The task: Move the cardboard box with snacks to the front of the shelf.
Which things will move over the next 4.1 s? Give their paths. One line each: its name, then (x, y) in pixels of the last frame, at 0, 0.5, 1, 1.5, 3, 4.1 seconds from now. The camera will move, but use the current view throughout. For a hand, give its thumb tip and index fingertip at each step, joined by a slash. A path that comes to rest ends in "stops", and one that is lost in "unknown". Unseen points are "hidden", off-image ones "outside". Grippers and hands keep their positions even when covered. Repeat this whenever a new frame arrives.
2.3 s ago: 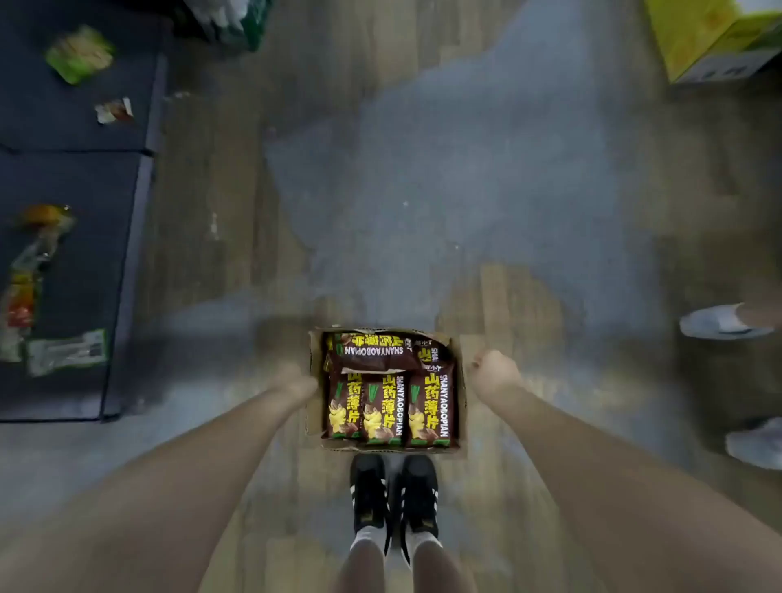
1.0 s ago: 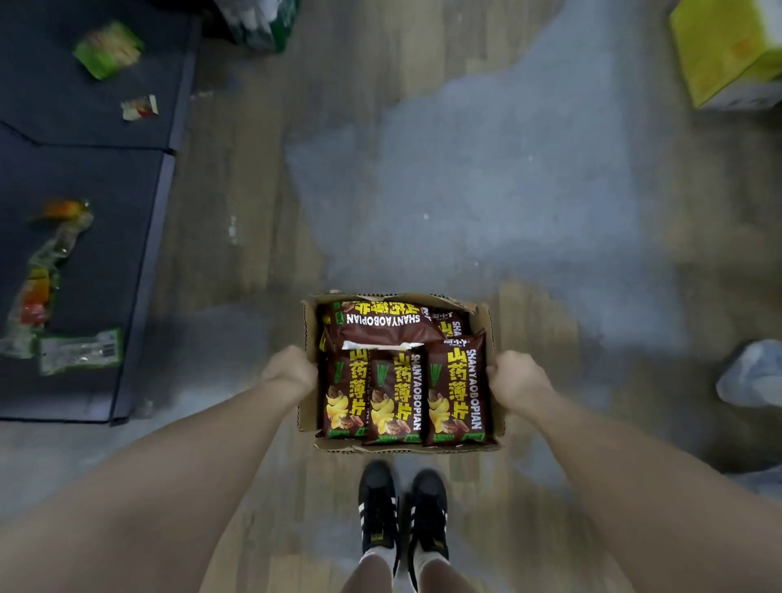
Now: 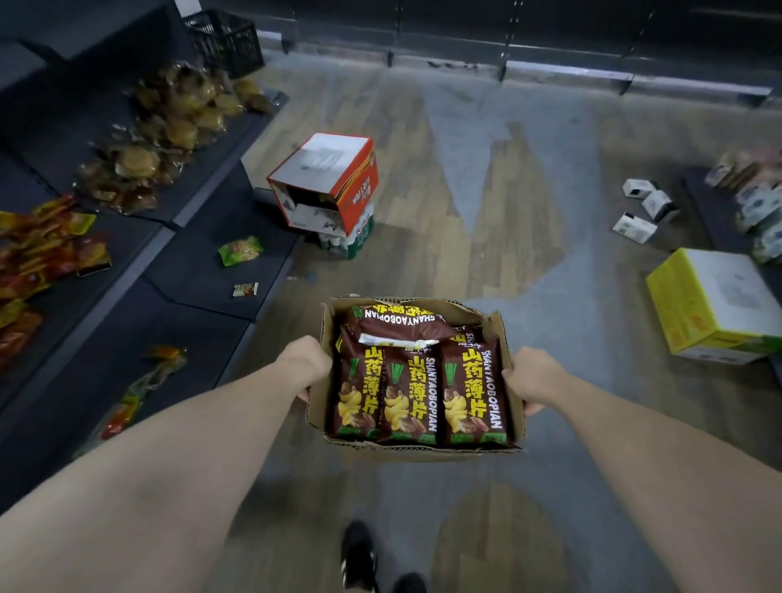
open cardboard box of snacks: (415, 379) (373, 265) (368, 171) (361, 105) (305, 52) (299, 78)
left hand: (320, 364)/(325, 374) (292, 248)/(294, 253) (293, 154)/(298, 157) (292, 90)/(293, 95) (264, 50)/(274, 55) (272, 84)/(280, 95)
right hand: (508, 368)/(513, 384) (455, 252)/(455, 263) (437, 153)/(439, 162) (417, 82)/(419, 85) (321, 22)/(328, 22) (308, 46)/(313, 43)

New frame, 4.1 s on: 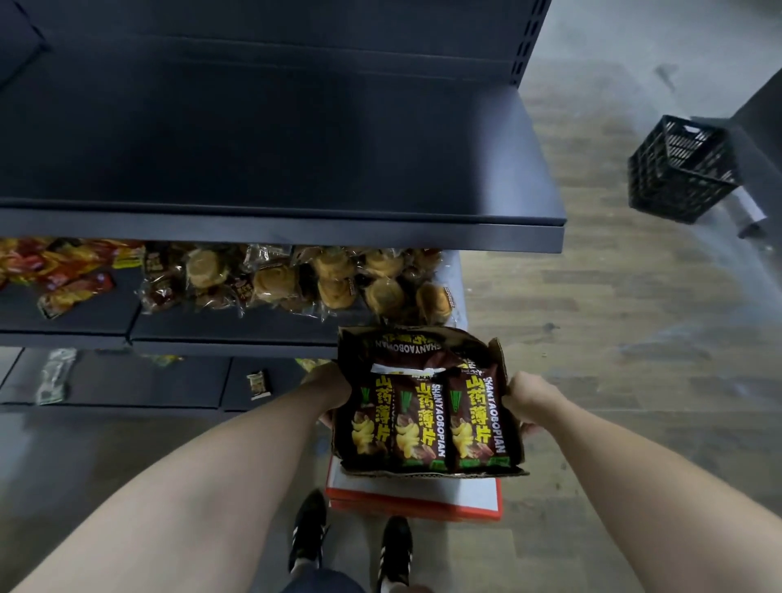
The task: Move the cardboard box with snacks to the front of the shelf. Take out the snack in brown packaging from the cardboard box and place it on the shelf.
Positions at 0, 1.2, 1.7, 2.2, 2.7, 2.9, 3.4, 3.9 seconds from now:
brown yam chip bag: (408, 351) (426, 351) (410, 353) (425, 362) (432, 354) (430, 363) (431, 353) (409, 348)
left hand: (343, 385)/(347, 397) (407, 345)/(390, 316) (385, 356)/(371, 343) (385, 341)/(384, 331) (373, 351)/(371, 335) (372, 364)/(378, 354) (378, 381)/(380, 352) (422, 370)/(404, 308)
right hand: (509, 394)/(508, 408) (461, 342)/(465, 351) (444, 365)/(443, 355) (461, 339)/(455, 350) (482, 304)/(479, 321) (473, 334)/(474, 345) (485, 315)/(481, 327) (413, 293)/(411, 301)

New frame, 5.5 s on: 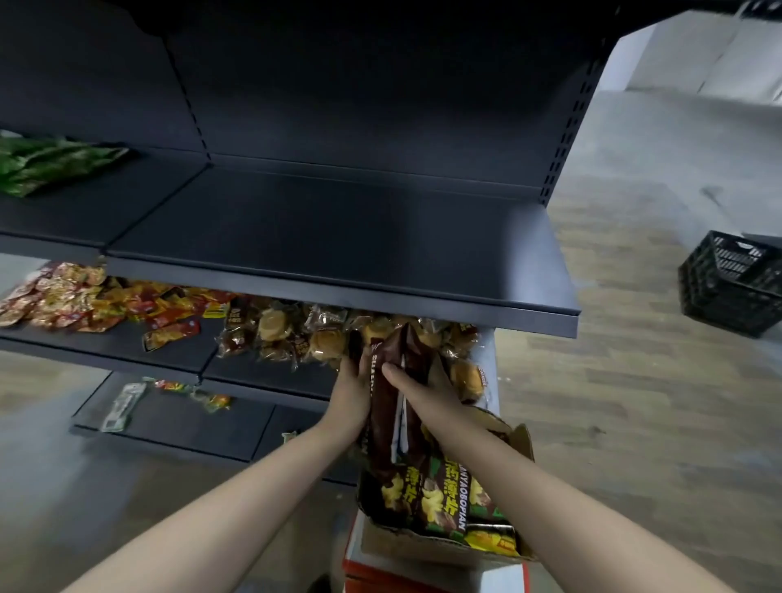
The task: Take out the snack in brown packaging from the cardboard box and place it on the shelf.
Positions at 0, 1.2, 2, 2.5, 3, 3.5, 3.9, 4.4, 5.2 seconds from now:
brown yam chip bag: (382, 401) (244, 144) (259, 136) (263, 138) (262, 98) stops
brown yam chip bag: (413, 391) (327, 150) (300, 159) (307, 159) (278, 153) (250, 165) (257, 152) (258, 153) (265, 150)
left hand: (373, 356)/(372, 351) (262, 175)/(228, 149) (274, 144)/(222, 111) (279, 147)/(266, 111) (265, 117)/(268, 119) (229, 96)/(233, 112) (250, 144)/(228, 116) (266, 162)/(219, 129) (273, 172)/(225, 133)
right hand: (382, 362)/(398, 337) (292, 108)/(327, 114) (273, 153)/(295, 157) (282, 152)/(303, 157) (243, 166)/(273, 146) (217, 167)/(246, 171) (251, 170)/(264, 164) (266, 133)/(260, 134) (244, 149)/(278, 131)

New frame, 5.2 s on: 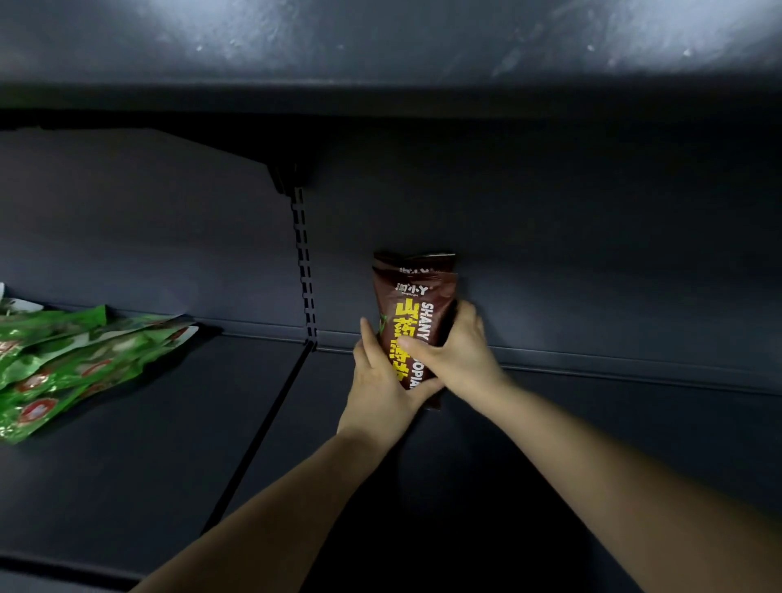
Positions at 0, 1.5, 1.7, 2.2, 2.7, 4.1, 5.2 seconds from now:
brown yam chip bag: (413, 333) (397, 331) stops
left hand: (446, 376)/(362, 314) (659, 584)/(672, 522) outside outside outside outside outside
right hand: (399, 340)/(437, 307) (753, 552)/(701, 524) outside outside outside outside outside

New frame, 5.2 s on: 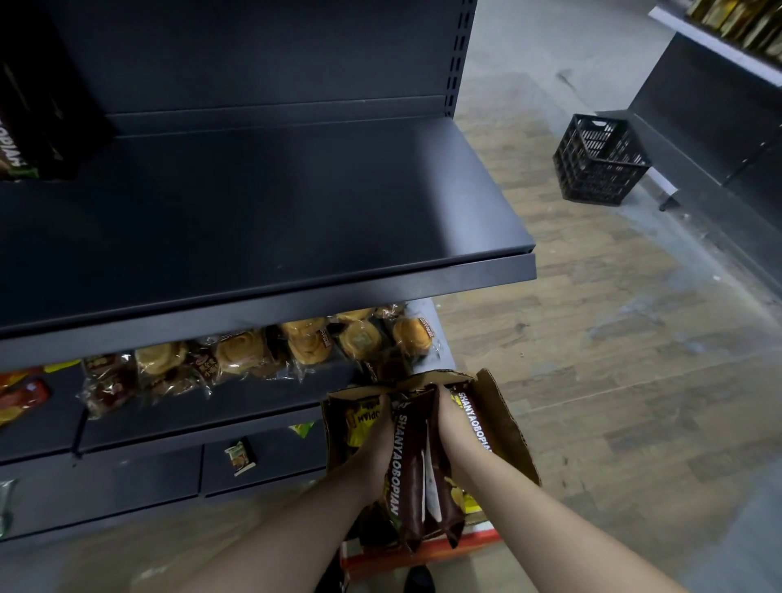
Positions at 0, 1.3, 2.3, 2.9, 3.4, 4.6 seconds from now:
brown yam chip bag: (407, 465) (405, 423) outside outside outside outside
brown yam chip bag: (442, 467) (461, 417) (93, 188) (105, 142) (109, 133) (21, 154)
left hand: (398, 389)/(431, 410) (375, 379)/(387, 347) outside (18, 151)/outside (12, 126)/outside outside
right hand: (430, 378)/(412, 396) (409, 355)/(405, 338) outside/(4, 144) outside/(54, 67) outside/(48, 61) outside

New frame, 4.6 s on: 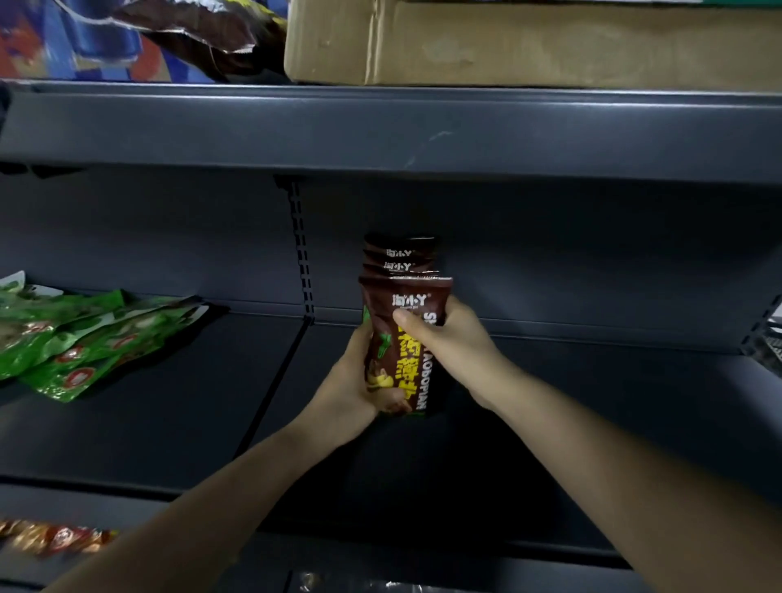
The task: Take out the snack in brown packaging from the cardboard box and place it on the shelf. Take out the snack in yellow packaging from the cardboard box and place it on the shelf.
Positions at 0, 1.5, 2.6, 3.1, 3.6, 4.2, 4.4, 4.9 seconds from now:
brown yam chip bag: (402, 346) (393, 341) (349, 324) (349, 324) hidden hidden hidden hidden
left hand: (407, 391)/(388, 318) (415, 413)/(360, 334) outside outside outside outside outside outside
right hand: (393, 312)/(400, 303) (373, 376)/(391, 351) outside outside outside outside outside outside

